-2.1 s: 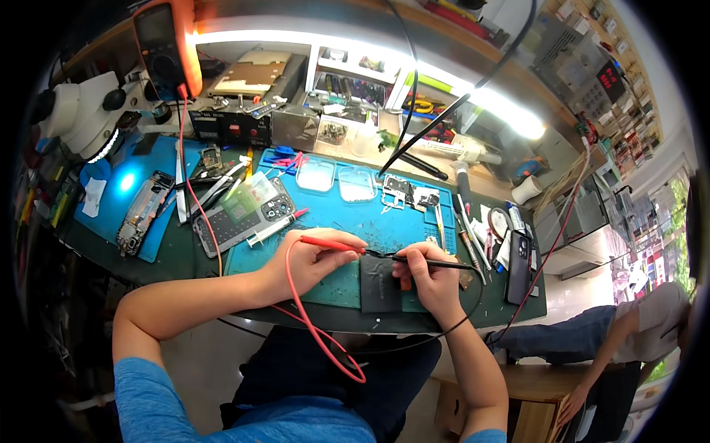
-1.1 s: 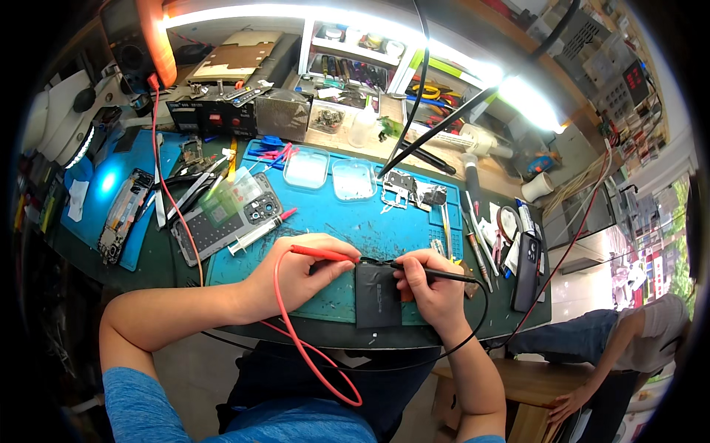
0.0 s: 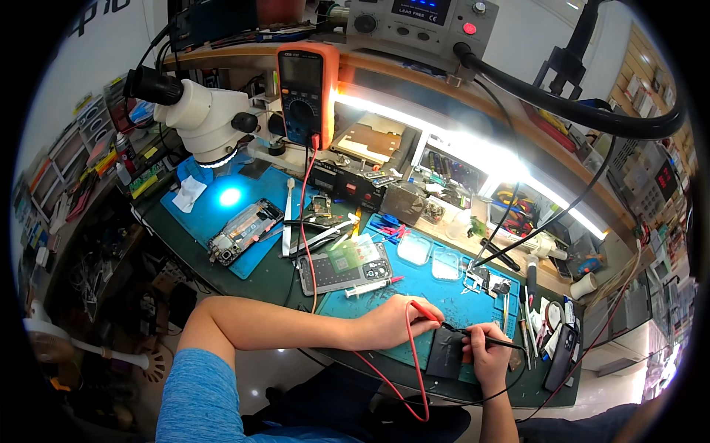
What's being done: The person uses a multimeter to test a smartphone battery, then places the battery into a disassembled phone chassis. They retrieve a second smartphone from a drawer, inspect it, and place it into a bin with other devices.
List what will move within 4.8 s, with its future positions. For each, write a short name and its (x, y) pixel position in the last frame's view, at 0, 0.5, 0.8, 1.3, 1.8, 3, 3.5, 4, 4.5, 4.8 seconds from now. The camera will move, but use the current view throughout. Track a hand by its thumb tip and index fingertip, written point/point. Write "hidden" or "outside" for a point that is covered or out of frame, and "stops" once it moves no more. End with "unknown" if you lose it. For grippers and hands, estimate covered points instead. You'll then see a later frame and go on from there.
red multimeter probe: (426, 312) (424, 311) (424, 313) (421, 311) (420, 312) (401, 343) (396, 339) (432, 352) (430, 361) (430, 362)
black multimeter probe: (491, 340) (490, 339) (488, 341) (487, 339) (488, 340) (502, 341) (482, 355) (501, 358) (495, 370) (493, 370)
left hand: (434, 328)/(440, 320) (433, 328)/(439, 320) (434, 328)/(438, 322) (433, 327)/(436, 321) (431, 328)/(437, 322) (420, 343)/(435, 322) (417, 335)/(436, 315) (449, 367)/(464, 325) (446, 378)/(466, 332) (448, 375)/(462, 333)
right hand: (474, 328)/(469, 333) (475, 328)/(468, 333) (475, 329)/(468, 335) (473, 328)/(467, 333) (471, 329)/(466, 333) (491, 327)/(494, 315) (472, 340)/(477, 322) (486, 348)/(492, 328) (481, 363)/(484, 348) (481, 365)/(485, 349)

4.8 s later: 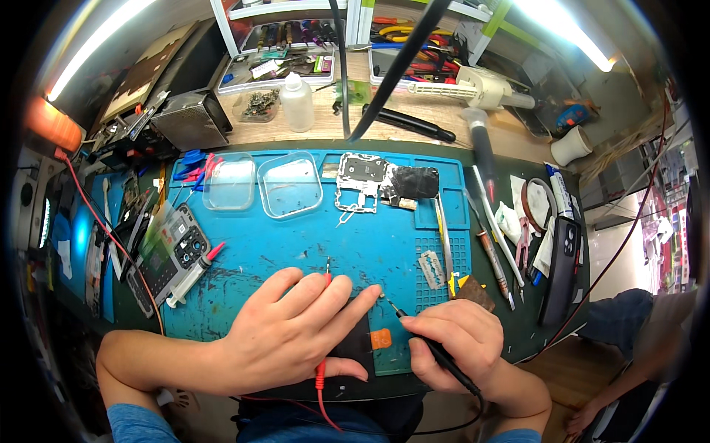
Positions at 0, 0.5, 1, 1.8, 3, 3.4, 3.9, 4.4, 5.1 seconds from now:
red multimeter probe: (321, 363) (319, 358) (320, 358) (320, 364) (300, 338) (306, 276) (312, 284) (311, 287) (341, 269)
left hand: (363, 370)/(367, 294) (361, 372)/(371, 293) (362, 368)/(366, 289) (363, 369)/(367, 293) (338, 327)/(358, 302) (344, 308)/(352, 289) (352, 306)/(358, 288) (352, 308)/(359, 290) (368, 298)/(370, 284)

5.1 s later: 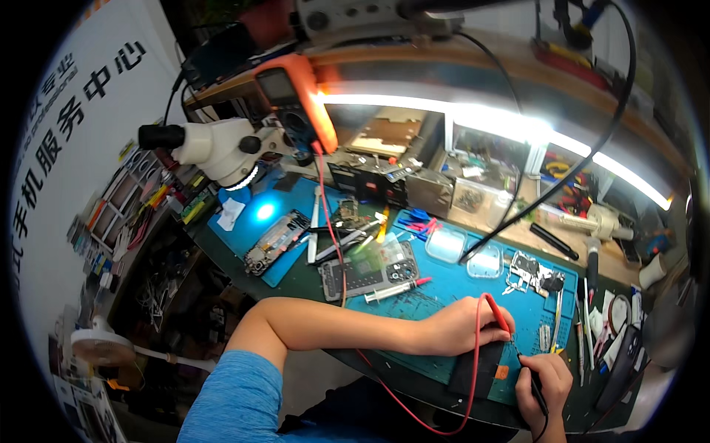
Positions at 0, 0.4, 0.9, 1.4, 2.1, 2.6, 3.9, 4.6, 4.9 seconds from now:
red multimeter probe: (500, 317) (511, 308) (506, 312) (437, 422) (422, 431) (414, 436) stops
black multimeter probe: (536, 390) (542, 386) (551, 388) (440, 416) hidden hidden hidden hidden hidden
black phone battery with orange tab: (475, 370) (475, 370) (475, 370) (475, 370) (480, 374) (445, 405) (437, 420) (439, 412) (436, 427)
left hand: (506, 343)/(509, 335) (512, 338)/(513, 331) (510, 335)/(519, 323) (409, 435)/(420, 434) (379, 433)/(394, 437) (420, 391)/(434, 383) (405, 412)/(410, 410) (424, 397)/(439, 388) (426, 421)/(433, 414)
right hand: (528, 374)/(528, 362) (533, 369)/(533, 360) (547, 365)/(550, 354) (438, 414)/(437, 399) (467, 383)/(488, 361) (439, 412)/(456, 398) (456, 426)/(456, 433) (418, 425)/(455, 399) (448, 416)/(449, 410)

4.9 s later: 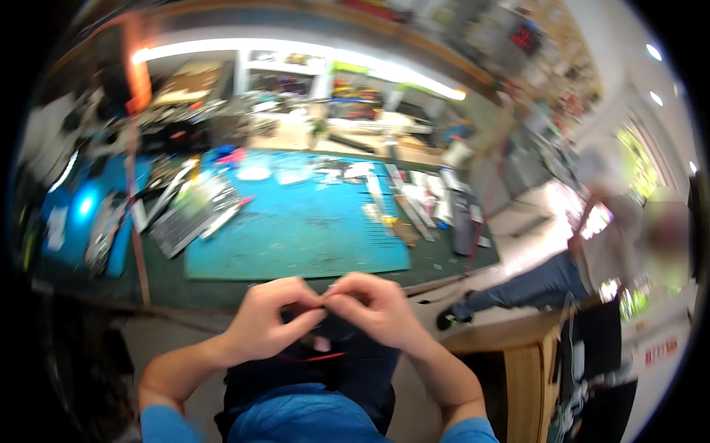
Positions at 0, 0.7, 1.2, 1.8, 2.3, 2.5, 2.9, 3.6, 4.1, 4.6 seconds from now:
black phone battery with orange tab: (331, 319) (330, 307) (324, 309) (326, 316) (361, 298) (354, 298) (381, 293) (404, 276) (328, 250) (316, 253)
open phone chassis with exposed board: (104, 233) (104, 233) (104, 233) (104, 233) (104, 233) (107, 229) (73, 224) (309, 257) stops
left hand: (319, 317)/(319, 308) (284, 306)/(291, 290) (300, 302)/(294, 303) (307, 312)/(303, 312) (105, 247)/(75, 222) (119, 262)/(83, 233) (75, 267)/(61, 235) (280, 287)/(297, 220) (266, 282)/(263, 233) (269, 285)/(267, 232)
right hand: (333, 300)/(329, 299) (333, 279)/(334, 282) (328, 295)/(337, 296) (332, 302)/(333, 290) (371, 277)/(362, 282) (362, 276)/(354, 283) (392, 273)/(378, 276) (398, 307)/(409, 249) (346, 275)/(331, 235) (339, 284)/(321, 244)

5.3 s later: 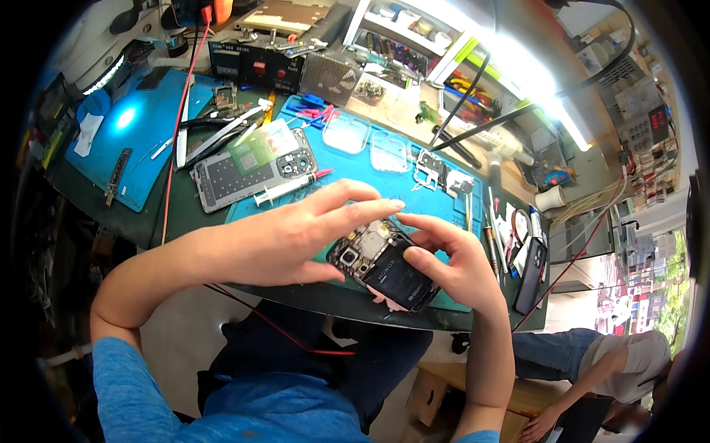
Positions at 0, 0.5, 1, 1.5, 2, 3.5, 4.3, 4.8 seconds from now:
black phone battery with orange tab: (398, 275) (384, 212) (386, 214) (386, 216) (386, 217) (381, 219) (373, 224) (375, 224)
open phone chassis with exposed board: (385, 264) (385, 190) (389, 193) (390, 194) (389, 194) (383, 195) stops
left hand: (336, 277)/(404, 207) (373, 190)/(380, 151) (377, 197)/(386, 155) (375, 204)/(386, 160) (375, 207)/(384, 156) (372, 185)/(381, 169) (373, 189)/(385, 174) (373, 194)/(384, 176)
right hand: (408, 254)/(403, 222) (411, 188)/(405, 176) (415, 187)/(407, 174) (414, 185)/(406, 175) (414, 184)/(406, 173) (402, 192)/(401, 180) (391, 198)/(391, 186) (402, 196)/(410, 184)

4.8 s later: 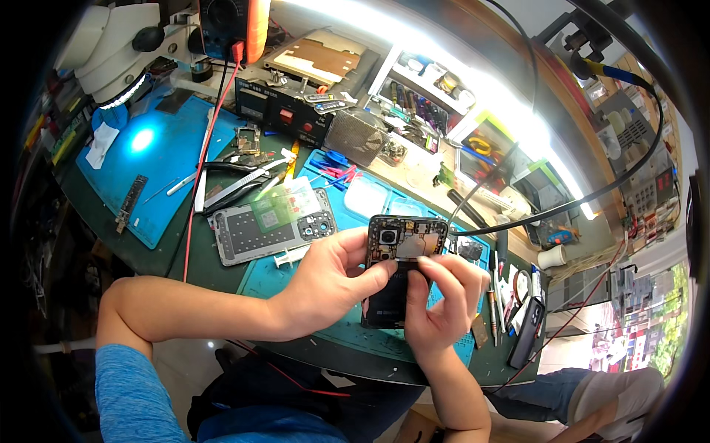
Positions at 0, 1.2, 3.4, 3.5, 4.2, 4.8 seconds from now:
black phone battery with orange tab: (390, 296) (383, 297) (392, 277) (395, 261) (409, 268) (418, 266)
open phone chassis with exposed board: (399, 269) (395, 267) (392, 257) (389, 241) (403, 244) (410, 244)
left hand: (391, 268)/(402, 249) (387, 268)/(395, 251) (385, 254)/(389, 226) (382, 246)/(385, 218) (381, 247)/(392, 214) (384, 261)/(377, 200)
right hand: (418, 271)/(428, 263) (404, 275)/(437, 248) (378, 281)/(423, 225) (364, 290)/(420, 227) (385, 282)/(409, 234) (397, 282)/(414, 235)

